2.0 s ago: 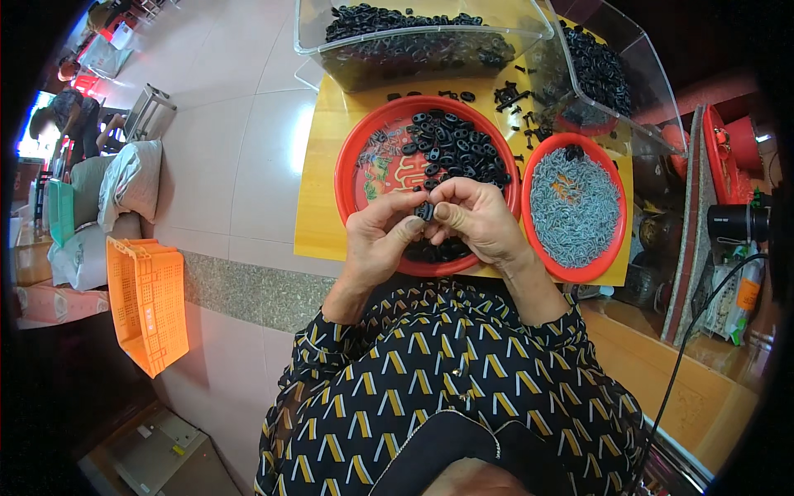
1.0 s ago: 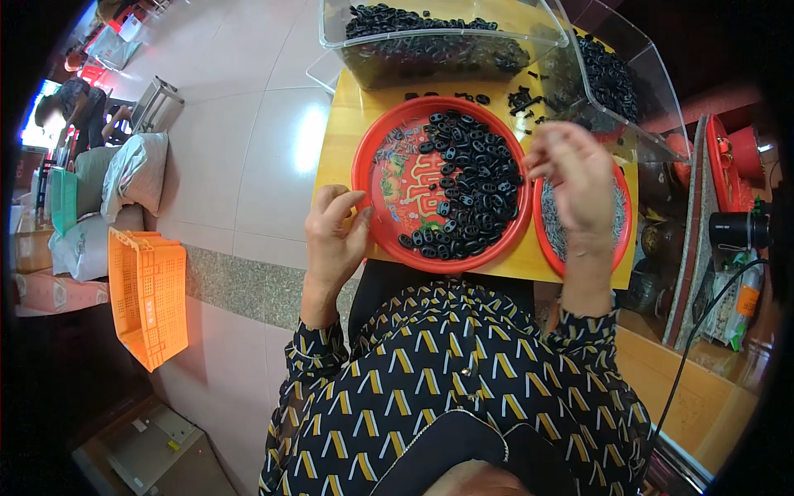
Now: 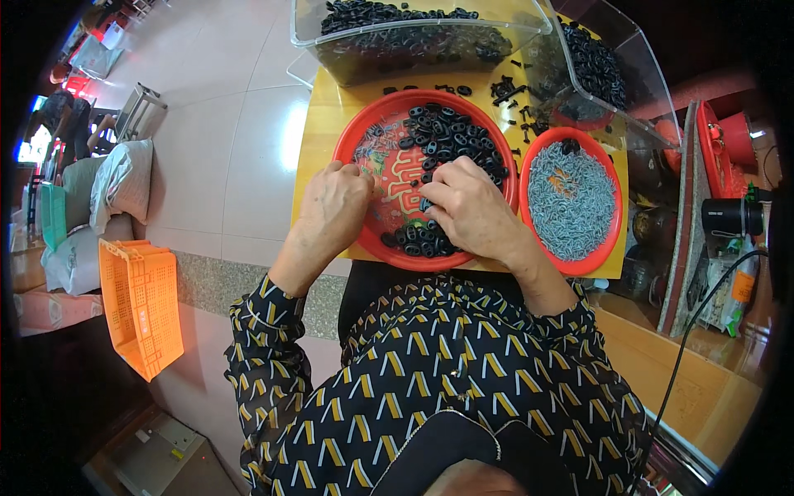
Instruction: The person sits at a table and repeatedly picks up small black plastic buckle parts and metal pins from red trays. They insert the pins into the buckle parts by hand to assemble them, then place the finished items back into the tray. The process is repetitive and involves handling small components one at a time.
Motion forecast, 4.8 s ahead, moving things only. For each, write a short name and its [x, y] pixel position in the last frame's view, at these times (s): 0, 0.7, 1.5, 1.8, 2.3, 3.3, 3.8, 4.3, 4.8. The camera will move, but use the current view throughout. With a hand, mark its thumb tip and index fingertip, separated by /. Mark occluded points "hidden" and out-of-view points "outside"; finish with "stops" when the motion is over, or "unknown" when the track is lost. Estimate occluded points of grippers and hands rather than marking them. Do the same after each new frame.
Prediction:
black oval plastic buckle: [424, 203] [419, 202] [426, 214] [426, 215] [554, 89] hidden hidden hidden hidden
left hand: [364, 198]/[363, 193] [386, 211]/[386, 192] [429, 225]/[426, 203] [428, 228]/[427, 201] [384, 217]/[373, 196] [350, 202]/[351, 197] [369, 195]/[361, 195] [365, 201]/[362, 194] [389, 188]/[389, 182]
right hand: [437, 206]/[437, 201] [431, 209]/[431, 200] [439, 207]/[430, 205] [438, 206]/[430, 206] [572, 101]/[559, 98] [436, 209]/[437, 203] stops

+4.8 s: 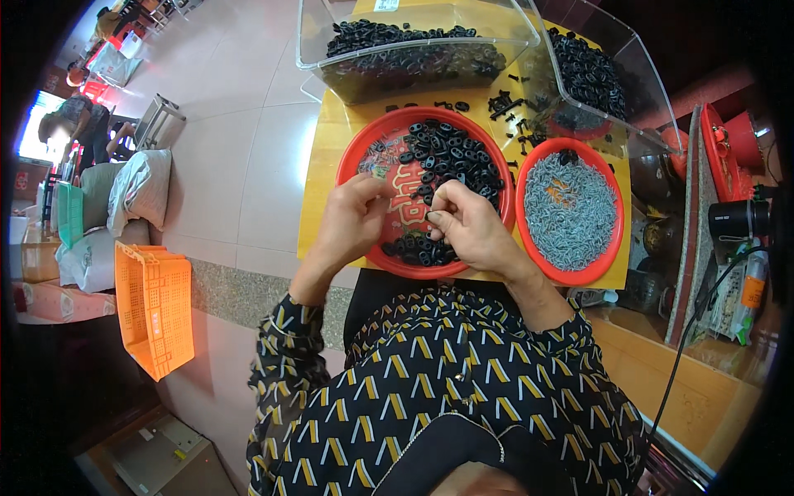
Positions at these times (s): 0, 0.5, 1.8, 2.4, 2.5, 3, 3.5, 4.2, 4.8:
small black plastic buckle insert: [429, 212] [418, 218] [422, 226] [427, 222] [430, 222] [433, 223] [454, 210] [458, 213] [437, 217]
small metal pin: hidden [413, 216] [420, 223] [425, 219] [428, 220] [432, 220] hidden hidden hidden
left hand: [389, 201]/[389, 195] [410, 214]/[415, 214] [416, 224]/[417, 226] [422, 222]/[426, 216] [421, 224]/[424, 212] [425, 221]/[431, 221] [420, 199]/[423, 193] [415, 201]/[421, 184] [421, 231]/[421, 215]
right hand: [434, 215]/[436, 214] [420, 221]/[422, 211] [428, 230]/[431, 223] [435, 221]/[436, 220] [439, 218]/[440, 217] [440, 223]/[440, 219] [460, 209]/[457, 206] [464, 211]/[458, 209] [449, 213]/[441, 206]

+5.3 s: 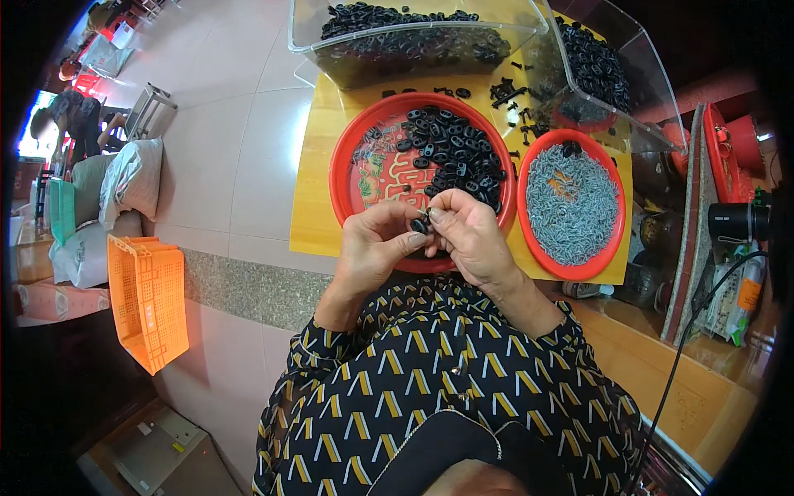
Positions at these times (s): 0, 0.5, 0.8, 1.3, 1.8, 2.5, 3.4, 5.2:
black oval plastic buckle: [419, 226] [403, 217] [406, 219] [410, 222] [415, 224] [419, 223] [413, 222] hidden
left hand: [422, 236]/[420, 213] [403, 225]/[403, 199] [406, 229]/[408, 199] [411, 232]/[413, 205] [414, 234]/[418, 208] [416, 233]/[422, 205] [413, 232]/[412, 200] [351, 217]/[347, 202]

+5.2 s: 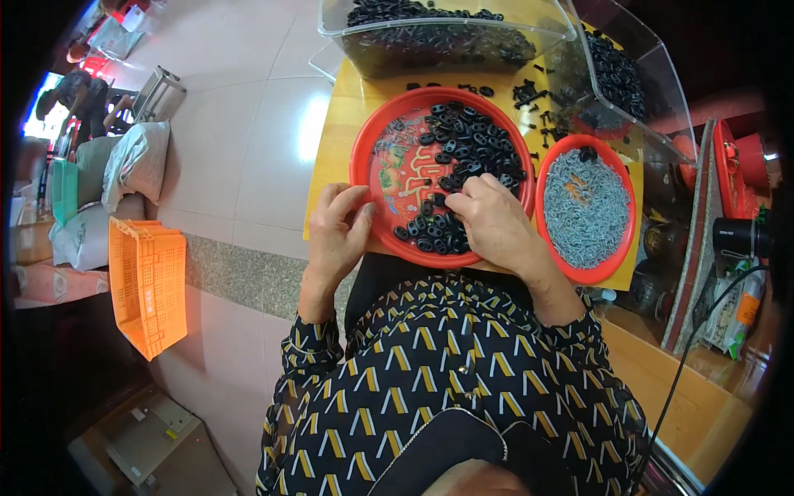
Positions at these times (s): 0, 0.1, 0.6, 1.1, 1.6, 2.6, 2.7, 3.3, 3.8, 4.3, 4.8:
small black plastic buckle insert: hidden hidden hidden hidden [447, 206] [446, 209] [445, 209] [446, 209] [452, 205] [485, 193] [485, 192]
left hand: [369, 207]/[366, 193] [367, 206]/[363, 192] [383, 197]/[379, 195] [376, 201]/[380, 189] [425, 199]/[421, 194] [429, 208]/[433, 189] [429, 208]/[433, 189] [434, 213]/[440, 200] [436, 206]/[442, 186] [433, 194]/[432, 185] [442, 189]/[440, 173]
right hand: [468, 211]/[460, 206] [469, 211]/[459, 206] [457, 213]/[455, 210] [461, 211]/[457, 208] [457, 208]/[449, 202] [451, 213]/[450, 205] [451, 213]/[450, 205] [449, 216]/[450, 211] [457, 207]/[457, 204] [491, 196]/[488, 195] [492, 194]/[489, 193]

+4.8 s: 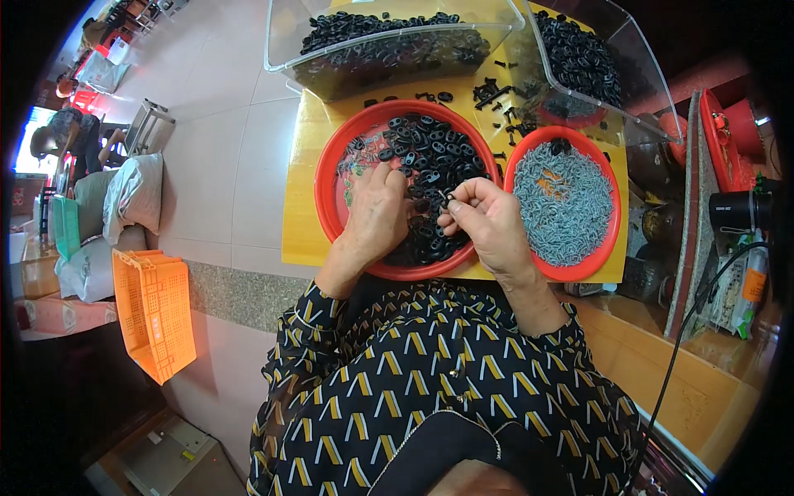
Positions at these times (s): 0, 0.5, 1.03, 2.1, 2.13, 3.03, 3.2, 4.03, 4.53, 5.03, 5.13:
small black plastic buckle insert: [447, 201] [416, 206] [415, 216] [408, 221] [408, 221] hidden hidden hidden hidden hidden hidden
black oval plastic buckle: hidden hidden hidden hidden hidden hidden hidden [391, 211] [403, 203] [417, 194] [418, 193]
left hand: [409, 201]/[404, 186] [406, 225]/[408, 202] [387, 226]/[390, 203] [397, 230]/[402, 209] [398, 230]/[402, 209] [398, 223]/[402, 199] [392, 225]/[394, 202] [314, 205]/[309, 194] stops
right hand: [453, 202]/[451, 201] [423, 206]/[423, 204] [420, 217]/[420, 211] [415, 223]/[413, 216] [415, 223]/[412, 215] [412, 213]/[408, 211] [419, 213]/[412, 210] [428, 197]/[424, 188] [406, 209]/[396, 201] [430, 194]/[423, 182] [432, 195]/[427, 181]

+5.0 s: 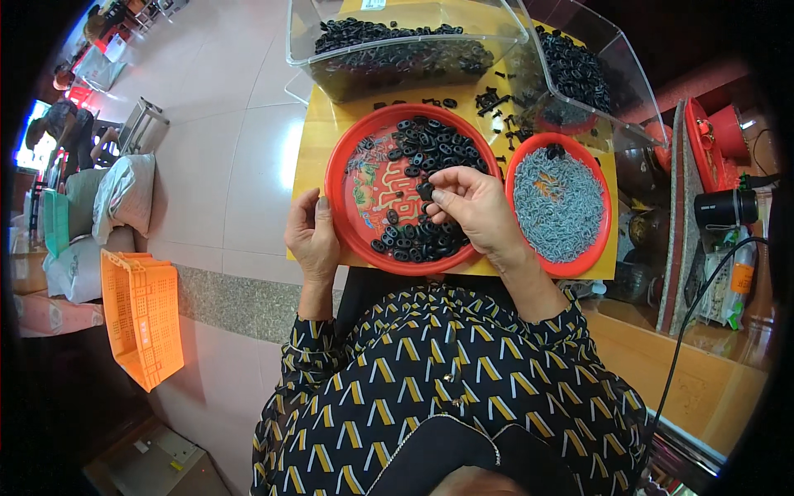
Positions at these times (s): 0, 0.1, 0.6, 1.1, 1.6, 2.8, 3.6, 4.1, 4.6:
small black plastic buckle insert: hidden hidden hidden hidden hidden [422, 211] [413, 221] stops
small metal pin: hidden hidden hidden hidden hidden hidden [391, 204] [403, 217] [406, 220]
left hand: [324, 200]/[319, 191] [323, 199]/[318, 190] [323, 201]/[317, 192] [326, 204]/[320, 195] [352, 188]/[352, 176] [379, 174]/[379, 165] [385, 210]/[386, 203] [395, 217]/[391, 203] [394, 220]/[392, 208]
right hand: [437, 192]/[430, 181] [439, 193]/[433, 180] [580, 72]/[588, 64] [443, 197]/[443, 193] [440, 206]/[440, 199] [434, 215]/[430, 204] [417, 221]/[415, 216] [416, 228]/[417, 218] [415, 233]/[416, 222]

